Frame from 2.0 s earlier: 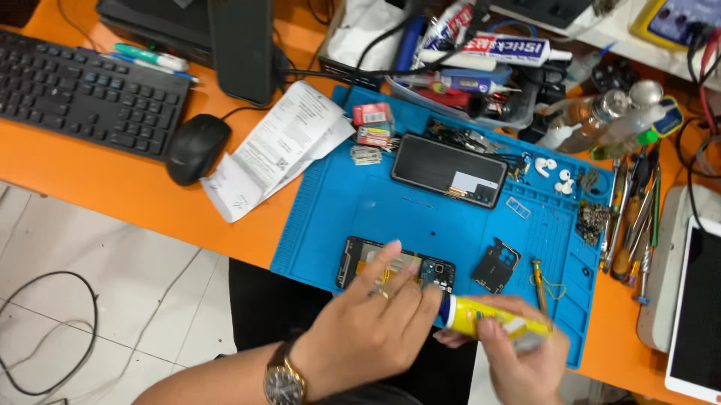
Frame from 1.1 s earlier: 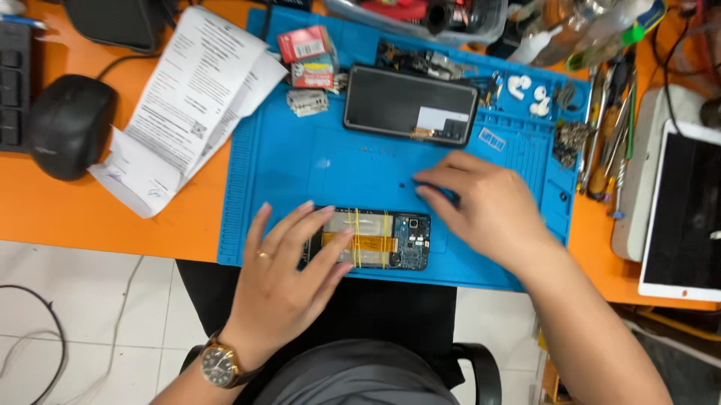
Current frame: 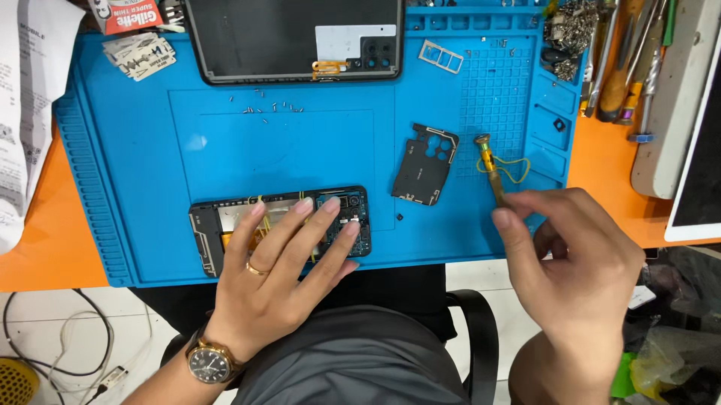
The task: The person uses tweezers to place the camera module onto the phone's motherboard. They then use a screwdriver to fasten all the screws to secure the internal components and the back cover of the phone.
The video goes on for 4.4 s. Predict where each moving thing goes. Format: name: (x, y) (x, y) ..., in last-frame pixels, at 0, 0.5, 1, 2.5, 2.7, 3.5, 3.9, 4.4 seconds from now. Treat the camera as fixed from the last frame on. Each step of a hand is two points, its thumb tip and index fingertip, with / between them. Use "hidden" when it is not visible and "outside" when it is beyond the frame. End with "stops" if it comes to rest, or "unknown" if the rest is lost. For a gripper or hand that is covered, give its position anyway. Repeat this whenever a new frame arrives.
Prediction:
opened phone with rubber bands: (279, 231) (306, 231) (302, 238) (283, 243) (283, 242) (281, 243) (279, 239) (281, 237)
perforated metal tweezers: hidden hidden hidden (608, 162) (622, 158) (656, 149) (595, 299) (500, 263)
purple-capped screwdriver: (633, 96) hidden hidden (577, 128) (582, 125) (623, 109) (612, 134) (612, 134)
right hand: (518, 204)/(518, 205) (665, 49)/(667, 42) unknown

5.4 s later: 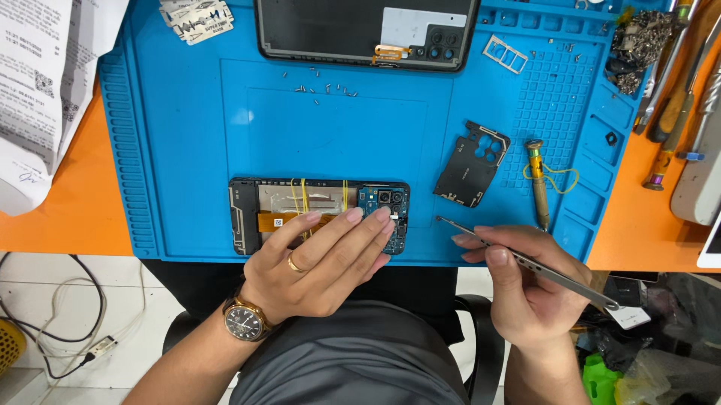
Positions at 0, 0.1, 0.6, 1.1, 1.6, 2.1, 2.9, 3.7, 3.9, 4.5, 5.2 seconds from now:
perforated metal tweezers: (530, 263) (531, 263) (524, 244) (506, 235) (506, 237) (502, 242) (497, 245) (491, 249) (498, 250) (503, 252) (495, 256)
tiny black camera module: (438, 218) (438, 218) (419, 224) (403, 221) stops
left hand: (391, 260)/(393, 229) (391, 259)/(392, 229) (390, 262)/(394, 230) (389, 262)/(393, 228) (389, 263)/(393, 228) (388, 261)/(395, 228) (390, 260)/(395, 227) (390, 259)/(394, 227) (389, 258)/(392, 227) (400, 271)/(394, 229) (411, 273)/(398, 227)
right hand: (497, 249)/(485, 235) (498, 249)/(484, 235) (485, 246)/(464, 234) (465, 243)/(439, 230) (464, 245)/(442, 229) (461, 249)/(439, 234) (454, 247)/(435, 238) (450, 251)/(436, 239) (456, 254)/(440, 241) (461, 252)/(445, 238) (449, 252)/(437, 241)

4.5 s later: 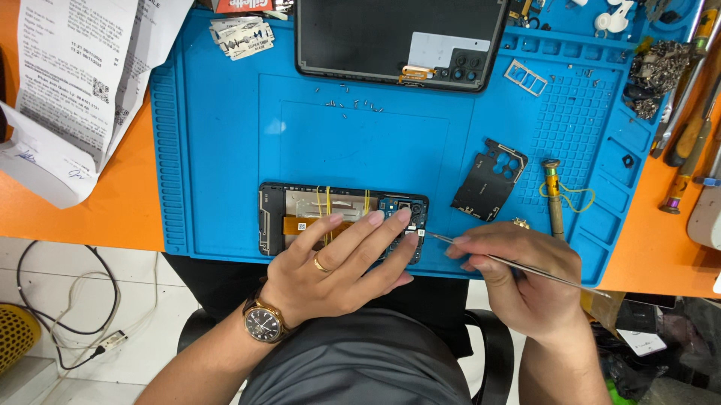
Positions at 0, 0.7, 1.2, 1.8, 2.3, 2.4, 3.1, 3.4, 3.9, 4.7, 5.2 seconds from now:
perforated metal tweezers: (519, 266) (512, 269) (509, 282) (494, 283) (472, 295) (624, 306) (689, 169) stops
black motherboard cover plate: (489, 180) (489, 180) (489, 180) (489, 180) (489, 180) (489, 180) (488, 184) (497, 188) (482, 194) (489, 231) (466, 266)
left hand: (418, 279)/(414, 238) (427, 282)/(417, 236) (424, 282)/(410, 244) (413, 281)/(414, 241) (412, 275)/(415, 242) (413, 277)/(415, 247) (417, 269)/(424, 246) (423, 278)/(435, 253) (409, 276)/(413, 247) (426, 280)/(433, 247) (416, 264)/(416, 251)
right hand: (478, 263)/(462, 250) (466, 263)/(454, 252) (461, 269)/(450, 258) (469, 270)/(456, 263) (464, 290)/(457, 267) (660, 317)/(591, 234) (504, 220)/(545, 155) (479, 224)/(527, 157) (471, 233)/(526, 173) (483, 271)/(520, 196) (459, 296)/(480, 219)

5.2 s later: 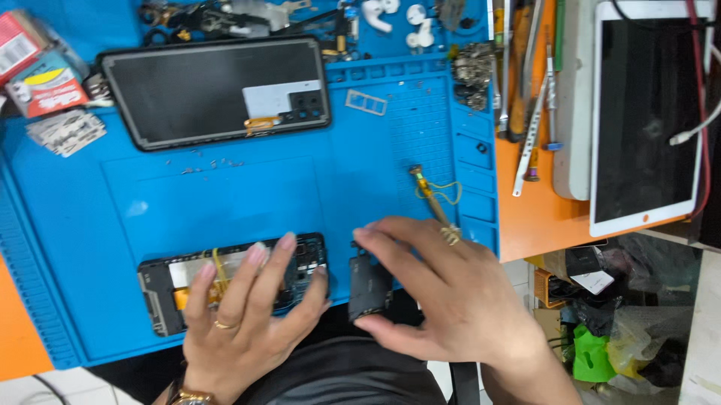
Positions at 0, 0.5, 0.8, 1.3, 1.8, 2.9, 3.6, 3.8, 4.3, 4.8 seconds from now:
opened phone with rubber bands: (233, 283) (246, 271) (244, 276) (242, 274) (237, 277) (226, 280) (238, 273) (225, 280) (229, 288) (231, 290)
black motherboard cover plate: (370, 283) (371, 260) (365, 263) (365, 262) (317, 273) (276, 279) (269, 290) (267, 293) (270, 314) (289, 313)
left hand: (327, 294)/(322, 282) (322, 288)/(317, 280) (328, 290)/(321, 272) (329, 311)/(313, 274) (320, 330)/(284, 272) (274, 309)/(248, 262) (287, 301)/(272, 285) (292, 296)/(272, 289) (296, 305)/(292, 252) (307, 313)/(292, 250)
right hand: (360, 318)/(361, 240) (371, 295)/(370, 221) (368, 299)/(365, 226) (371, 299)/(369, 222) (336, 307)/(326, 235) (293, 308)/(291, 244) (299, 316)/(283, 244) (311, 317)/(301, 240) (316, 313)/(317, 265) (424, 224)/(446, 220)

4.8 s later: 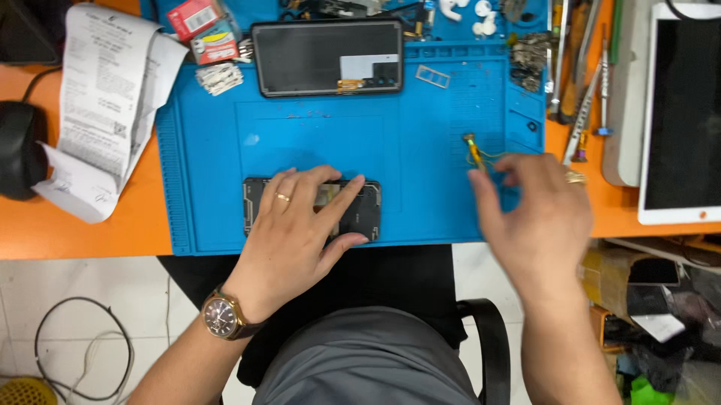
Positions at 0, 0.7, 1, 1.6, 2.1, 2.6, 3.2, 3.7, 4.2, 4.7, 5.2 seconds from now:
opened phone with rubber bands: (312, 210) (294, 196) (289, 186) (292, 182) (290, 181) (291, 180) (291, 183) (286, 183) (278, 183) (298, 184) (295, 179)
yellow precision screwdriver: (478, 160) (454, 108) (386, 88) (387, 91) (392, 152) (385, 157) (358, 122) (367, 147) (368, 127) (369, 106) (369, 82)
black motherboard cover plate: (360, 211) (312, 186) (312, 186) (323, 178) (324, 176) (327, 176) (327, 181) (323, 183) (321, 181) (347, 184) (348, 178)
left hand: (366, 241)/(361, 185) (297, 234)/(264, 167) (329, 241)/(289, 157) (361, 249)/(345, 180) (359, 240)/(342, 179) (360, 237)/(342, 179) (357, 240)/(330, 182) (346, 237)/(327, 185) (333, 224)/(327, 183) (360, 238)/(349, 180) (348, 234)/(326, 193)
right hand: (472, 181)/(492, 178) (431, 128)/(427, 119) (356, 99)/(365, 95) (358, 98)/(368, 92) (354, 163)/(359, 150) (342, 168)/(349, 154) (333, 158)/(309, 126) (353, 162)/(373, 139) (334, 152)/(368, 138) (316, 149)/(345, 146) (339, 80)/(351, 83)

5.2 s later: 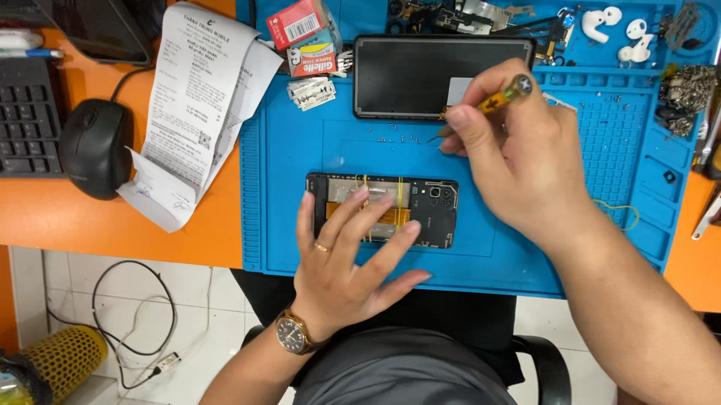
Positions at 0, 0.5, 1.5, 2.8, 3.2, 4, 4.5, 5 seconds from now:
yellow precision screwdriver: (484, 108) (502, 127) (463, 246) (475, 262) (488, 265) (472, 270) (464, 271) (478, 260)
left hand: (433, 277)/(417, 232) (421, 263)/(408, 226) (412, 253)/(406, 250) (411, 255)/(405, 253) (411, 255)/(404, 254) (406, 247)/(400, 248) (404, 240)/(399, 244) (421, 248)/(402, 227)
right hand: (458, 109)/(470, 113) (470, 136)/(477, 143) (442, 256)/(434, 244) (456, 273)/(445, 253) (470, 273)/(461, 260) (451, 287)/(450, 264) (434, 284)/(446, 265) (454, 269)/(453, 254)

